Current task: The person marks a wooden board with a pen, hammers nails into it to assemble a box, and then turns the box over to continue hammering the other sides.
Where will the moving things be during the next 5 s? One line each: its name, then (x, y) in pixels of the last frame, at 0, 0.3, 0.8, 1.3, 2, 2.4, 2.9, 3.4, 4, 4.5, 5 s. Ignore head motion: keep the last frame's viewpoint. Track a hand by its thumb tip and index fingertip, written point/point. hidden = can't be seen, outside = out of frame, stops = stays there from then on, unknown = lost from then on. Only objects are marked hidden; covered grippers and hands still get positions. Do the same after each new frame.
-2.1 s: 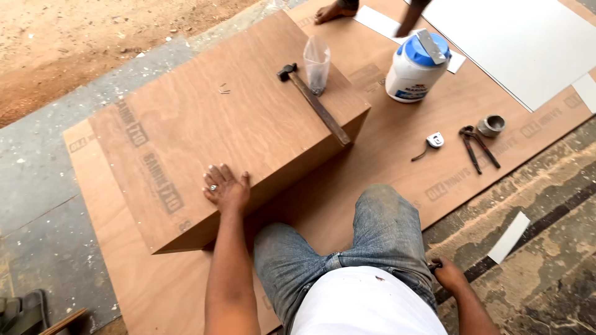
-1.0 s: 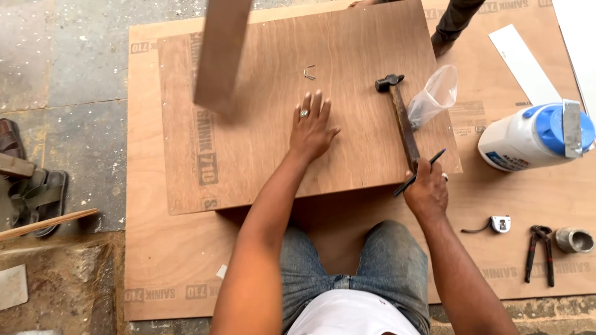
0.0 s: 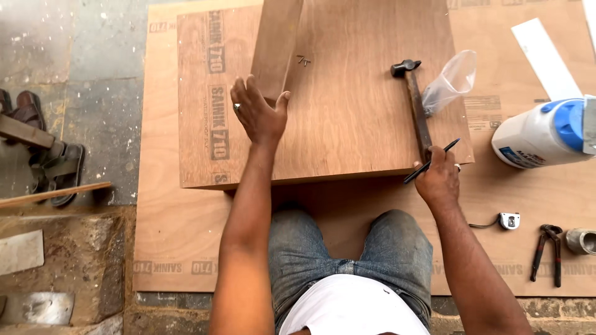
dark pen with blue cap: (431, 161) (430, 188) (380, 227) (371, 228) (375, 230) (373, 229) (374, 228) (420, 188) (377, 6) (381, 64) (396, 231)
long plywood strip: (277, 47) (323, 61) (357, 137) (348, 138) (347, 129) (347, 128) (347, 131) (348, 134) (352, 108) (352, 114) (358, 130)
left hand: (285, 88)/(248, 70) (319, 109)/(291, 93) (364, 219)/(337, 187) (341, 167)/(329, 138) (342, 168)/(330, 140) (340, 168)/(329, 140) (341, 168)/(329, 140) (344, 170)/(331, 142) (350, 179)/(335, 150) (348, 176)/(335, 148) (357, 177)/(337, 150)
right hand: (417, 165)/(433, 149) (416, 188)/(432, 174) (367, 217)/(369, 206) (361, 220)/(365, 206) (364, 219)/(367, 205) (363, 219)/(365, 206) (364, 218)/(365, 206) (411, 176)/(410, 171) (370, 4)/(369, 2) (371, 65)/(372, 65) (385, 229)/(381, 219)

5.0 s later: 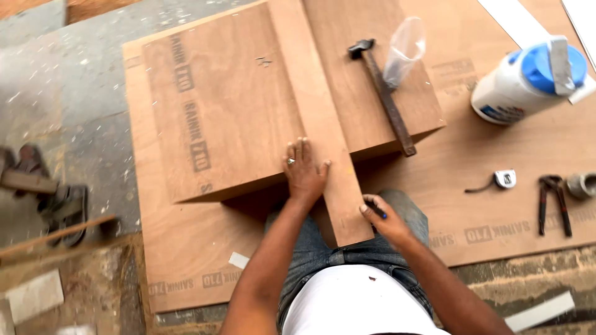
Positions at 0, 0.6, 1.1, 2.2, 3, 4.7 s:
dark pen with blue cap: (374, 207) (291, 232) (309, 229) (321, 200) (225, 19) hidden
long plywood strip: (319, 116) (264, 125) (260, 159) (255, 154) (262, 152) (192, 180)
left hand: (328, 162)/(304, 139) (254, 202)/(229, 184) (244, 198)/(246, 199) (242, 196)/(243, 196) (241, 202)/(242, 202) (170, 237)/(160, 233)
right hand: (362, 207)/(359, 199) (277, 243)/(277, 221) (297, 241)/(300, 220) (307, 199)/(308, 184) (222, 22)/(222, 19) (509, 147)/(518, 140)

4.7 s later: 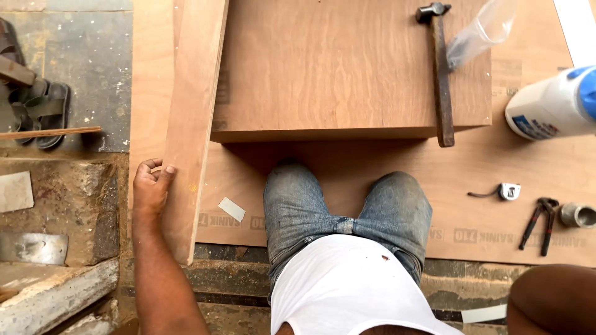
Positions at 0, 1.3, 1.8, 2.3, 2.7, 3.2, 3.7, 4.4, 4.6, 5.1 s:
long plywood strip: (194, 116) (171, 183) stops
hammer with wooden handle: (441, 74) (432, 128) (430, 157) (429, 163) (420, 151) (416, 147) (453, 136) (430, 139) (414, 148) (410, 148)
small steel nail: hidden hidden (379, 87) (379, 101) (381, 104) (382, 106) (380, 105) (380, 105) hidden hidden
left hand: (174, 168)/(162, 161) (314, 31)/(312, 26) (378, 85)/(380, 84) (379, 102)/(379, 103) (380, 103)/(380, 104) (380, 105)/(381, 106) (372, 107)/(374, 102) (360, 109)/(361, 90) (356, 105)/(357, 87) (316, 38)/(312, 27)
right hand: (569, 143)/(582, 137) (420, 162)/(426, 155) (424, 195)/(424, 188) (422, 200)/(424, 192) (420, 199)/(433, 180) (420, 198)/(440, 167) (429, 196)/(469, 178) (421, 192)/(451, 170) (420, 199)/(435, 167) (417, 201)/(429, 166)

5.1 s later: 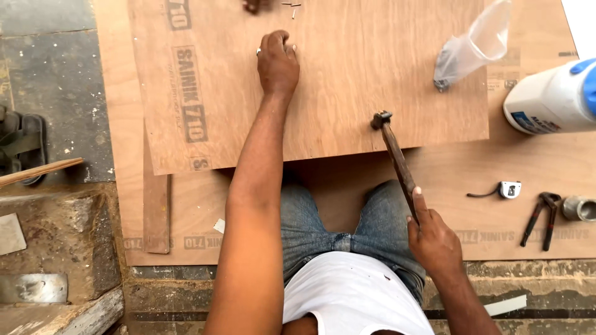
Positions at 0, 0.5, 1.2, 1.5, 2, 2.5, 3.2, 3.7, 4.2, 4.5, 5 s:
hammer with wooden handle: (400, 167) (402, 168) (408, 162) (413, 143) (397, 92) (414, 79) (395, 99) (412, 89) (400, 98) (399, 102) (407, 46)
small steel nail: hidden (297, 4) (361, 45) (363, 52) (362, 52) (364, 51) hidden hidden hidden hidden hidden
left hand: (292, 47)/(286, 35) (292, 34)/(288, 21) (360, 45)/(362, 42) (360, 50)/(362, 50) (359, 52)/(361, 53) (360, 55)/(360, 52) (303, 25)/(301, 26) (315, 26)/(313, 23) (349, 3)/(349, 2) outside outside
right hand: (409, 221)/(421, 187) (408, 217)/(423, 183) (409, 214)/(427, 182) (414, 197)/(434, 164) (404, 151)/(420, 112) (414, 149)/(441, 111) (409, 156)/(421, 120) (413, 154)/(435, 118) (411, 154)/(422, 116) (406, 154)/(419, 115) (410, 104)/(429, 67)

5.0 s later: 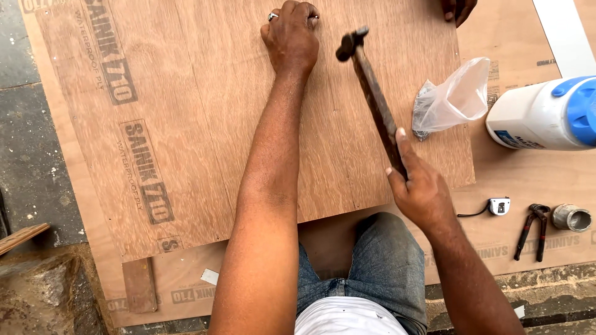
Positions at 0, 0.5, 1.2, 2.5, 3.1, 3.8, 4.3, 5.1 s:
hammer with wooden handle: (378, 104) (363, 64) (389, 52) (365, 46) (361, 83) (346, 7) (333, 9) (337, 3)
left hand: (314, 15)/(315, 18) (313, 17)/(314, 16) (308, 20)/outside (293, 16)/outside (295, 19)/outside (298, 15)/(295, 2) (298, 13)/(294, 0) (300, 13)/outside
right hand: (388, 169)/(405, 126) (375, 131)/(390, 82) (385, 123)/(418, 90) (380, 127)/(392, 84) (373, 144)/(383, 101) (354, 73)/(368, 22) (341, 74)/(354, 29) (351, 69)/(360, 22)

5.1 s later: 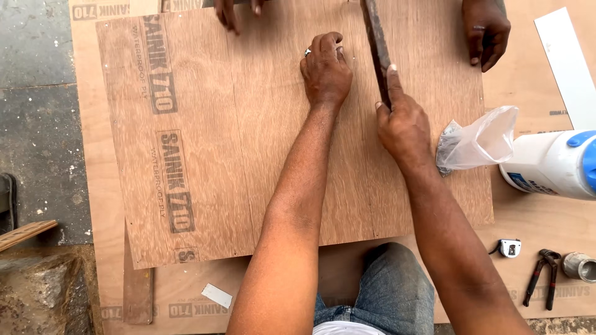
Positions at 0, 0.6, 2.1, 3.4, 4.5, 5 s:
hammer with wooden handle: (377, 47) (375, 48) (398, 185) (382, 156) (382, 156) (393, 154)
left hand: (339, 51)/(336, 36) (337, 51)/(337, 37) (434, 110)/(433, 104) (418, 122)/(421, 110) (446, 120)/(443, 116) (326, 130)/(327, 117)
right hand: (382, 105)/(398, 65) (383, 108)/(399, 68) (406, 209)/(418, 193) (396, 202)/(404, 187) (393, 208)/(402, 192) (400, 223)/(416, 213)

